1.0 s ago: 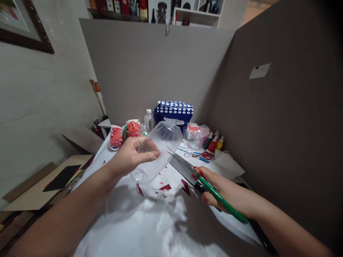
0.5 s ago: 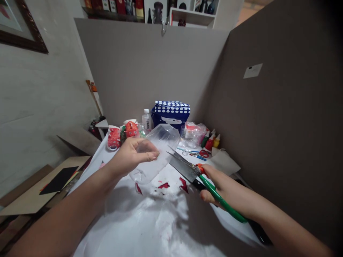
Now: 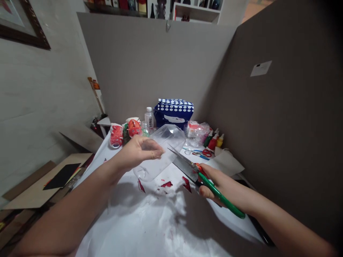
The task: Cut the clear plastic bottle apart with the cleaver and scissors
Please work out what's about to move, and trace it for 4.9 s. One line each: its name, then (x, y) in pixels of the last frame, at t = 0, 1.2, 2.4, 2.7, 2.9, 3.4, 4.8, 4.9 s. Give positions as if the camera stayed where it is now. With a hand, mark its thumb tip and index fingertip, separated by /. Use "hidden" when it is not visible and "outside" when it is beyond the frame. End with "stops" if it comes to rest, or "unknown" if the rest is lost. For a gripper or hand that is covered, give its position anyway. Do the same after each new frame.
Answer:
clear plastic bottle: (158, 153) (155, 159) (160, 163) (162, 164) (164, 165) (165, 171) (166, 175) (166, 175)
green and red scissors: (200, 176) (192, 185) (195, 185) (196, 187) (198, 188) (195, 191) (200, 195) (200, 195)
left hand: (165, 155)/(164, 153) (162, 158)/(161, 160) (170, 157)/(168, 160) (172, 153)/(170, 158) (174, 150)/(172, 155) (177, 156)/(169, 166) (175, 160)/(171, 171) (175, 159)/(171, 170)
right hand: (194, 189)/(195, 178) (183, 190)/(190, 187) (185, 188)/(197, 192) (187, 190)/(200, 195) (188, 193)/(201, 196) (189, 200)/(192, 195) (189, 208)/(198, 202) (190, 208)/(197, 204)

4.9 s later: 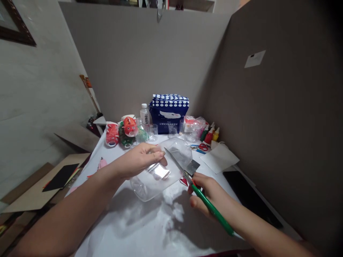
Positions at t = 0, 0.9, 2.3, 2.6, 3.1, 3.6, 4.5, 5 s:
clear plastic bottle: (160, 171) (164, 177) (170, 180) (169, 183) (167, 193) (167, 187) (158, 166) (159, 163)
green and red scissors: (195, 188) (195, 188) (199, 186) (200, 188) (200, 193) (209, 183) (200, 180) (200, 180)
left hand: (168, 155)/(165, 166) (172, 162)/(171, 172) (176, 165)/(175, 175) (180, 165)/(175, 175) (181, 171)/(177, 181) (185, 164)/(182, 171) (173, 167)/(166, 152) (171, 162)/(168, 148)
right hand: (185, 201)/(192, 197) (183, 195)/(190, 194) (187, 192)/(195, 196) (187, 193)/(201, 199) (190, 201)/(204, 203) (194, 177)/(195, 192) (207, 185)/(206, 183) (208, 186)/(203, 181)

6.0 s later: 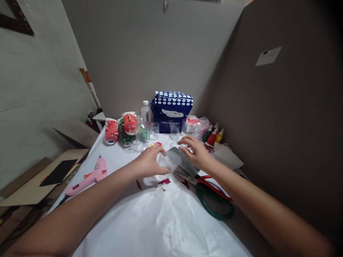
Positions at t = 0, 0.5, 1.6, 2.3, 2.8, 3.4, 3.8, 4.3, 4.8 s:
clear plastic bottle: (159, 169) (158, 156) (144, 136) (152, 139) (156, 141) (156, 142) (159, 145) (160, 147) (160, 160)
clear cut-off bottle section: (189, 131) (184, 134) (173, 135) (171, 131) stops
large white tissue sheet: (228, 157) (228, 157) (228, 157) (224, 160) (243, 138) (241, 187) stops
small crumpled white tissue: hidden hidden hidden hidden (223, 152) (219, 149) (229, 141) (222, 153) (211, 138)
left hand: (170, 171)/(167, 157) (164, 157)/(160, 135) (161, 143)/(152, 129) (166, 145)/(157, 132) (169, 149)/(161, 135) (168, 150)/(161, 135) (166, 154)/(162, 137) (166, 157)/(163, 135) (170, 164)/(164, 129)
right hand: (180, 149)/(177, 147) (187, 140)/(185, 143) (176, 141)/(174, 143) (214, 149)/(216, 147) (239, 136)/(237, 137) (215, 147)/(215, 144) (230, 132)/(229, 131) (216, 140)/(217, 137) (217, 133)/(216, 129)

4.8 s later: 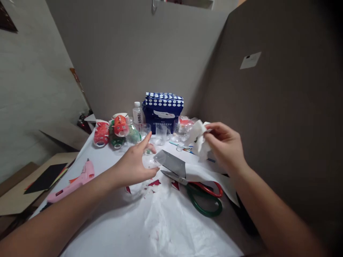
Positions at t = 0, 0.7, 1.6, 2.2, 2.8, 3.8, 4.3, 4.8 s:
clear plastic bottle: (147, 163) (157, 178) (155, 173) (158, 170) (157, 169) (160, 175) (163, 173) (159, 177)
small crumpled white tissue: (198, 139) (161, 176) (160, 172) (164, 177) (164, 173) (165, 180) (170, 171) (170, 174)
left hand: (158, 166)/(152, 131) (161, 195)/(159, 138) (161, 154)/(159, 177) (166, 163)/(165, 171) (167, 178)/(167, 158) (167, 187)/(166, 160) (162, 156)/(170, 166) (166, 182)/(166, 166)
right hand: (203, 134)/(202, 130) (159, 199)/(159, 200) (160, 185)/(145, 186) (159, 185)/(149, 178) (169, 175)/(165, 169) (172, 178)/(166, 169) (162, 185)/(149, 181) (160, 199)/(154, 188)

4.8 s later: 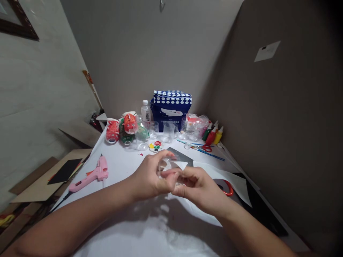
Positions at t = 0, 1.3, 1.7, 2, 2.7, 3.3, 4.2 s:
clear plastic bottle: (169, 171) (157, 156) (156, 157) (156, 157) (160, 162) (171, 171) (171, 174)
large white tissue sheet: (232, 183) (232, 183) (232, 183) (210, 173) (226, 155) (228, 159) (228, 159)
small crumpled white tissue: (180, 168) hidden hidden hidden hidden (178, 169) (177, 184)
left hand: (176, 176)/(175, 161) (156, 139)/(167, 145) (154, 140)/(167, 146) (154, 141)/(168, 147) (158, 146)/(177, 146) (171, 155)/(175, 176) (172, 155)/(177, 161)
right hand: (170, 191)/(164, 180) (205, 160)/(203, 156) (209, 161)/(211, 164) (207, 169)/(212, 173) (227, 145)/(225, 139) (186, 171)/(175, 169) (180, 192)/(161, 173)

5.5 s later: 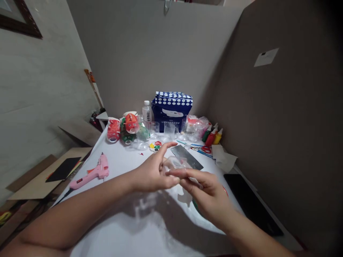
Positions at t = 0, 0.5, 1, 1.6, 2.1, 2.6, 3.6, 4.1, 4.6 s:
clear plastic bottle: (171, 170) (171, 167) (172, 165) (168, 170) (171, 176) (166, 169) (150, 145) (163, 161) (176, 180)
green and red scissors: (199, 200) (199, 200) (199, 200) (199, 200) (199, 200) (199, 200) (201, 178) (215, 172) (194, 166)
small crumpled white tissue: (181, 187) (183, 179) (179, 161) (192, 152) hidden hidden hidden hidden hidden
left hand: (177, 180)/(179, 148) (175, 171)/(175, 163) (170, 182)/(178, 153) (172, 187)/(174, 167) (175, 196)/(181, 172) (179, 179)/(177, 162) (165, 151)/(158, 141) (178, 171)/(168, 155) (184, 196)/(181, 174)
right hand: (181, 183)/(170, 176) (172, 184)/(162, 181) (175, 175)/(168, 174) (196, 160)/(191, 160) (190, 177)/(184, 164) (194, 162)/(189, 159) (209, 187)/(208, 179) (208, 168)/(206, 181) (185, 176)/(189, 172)

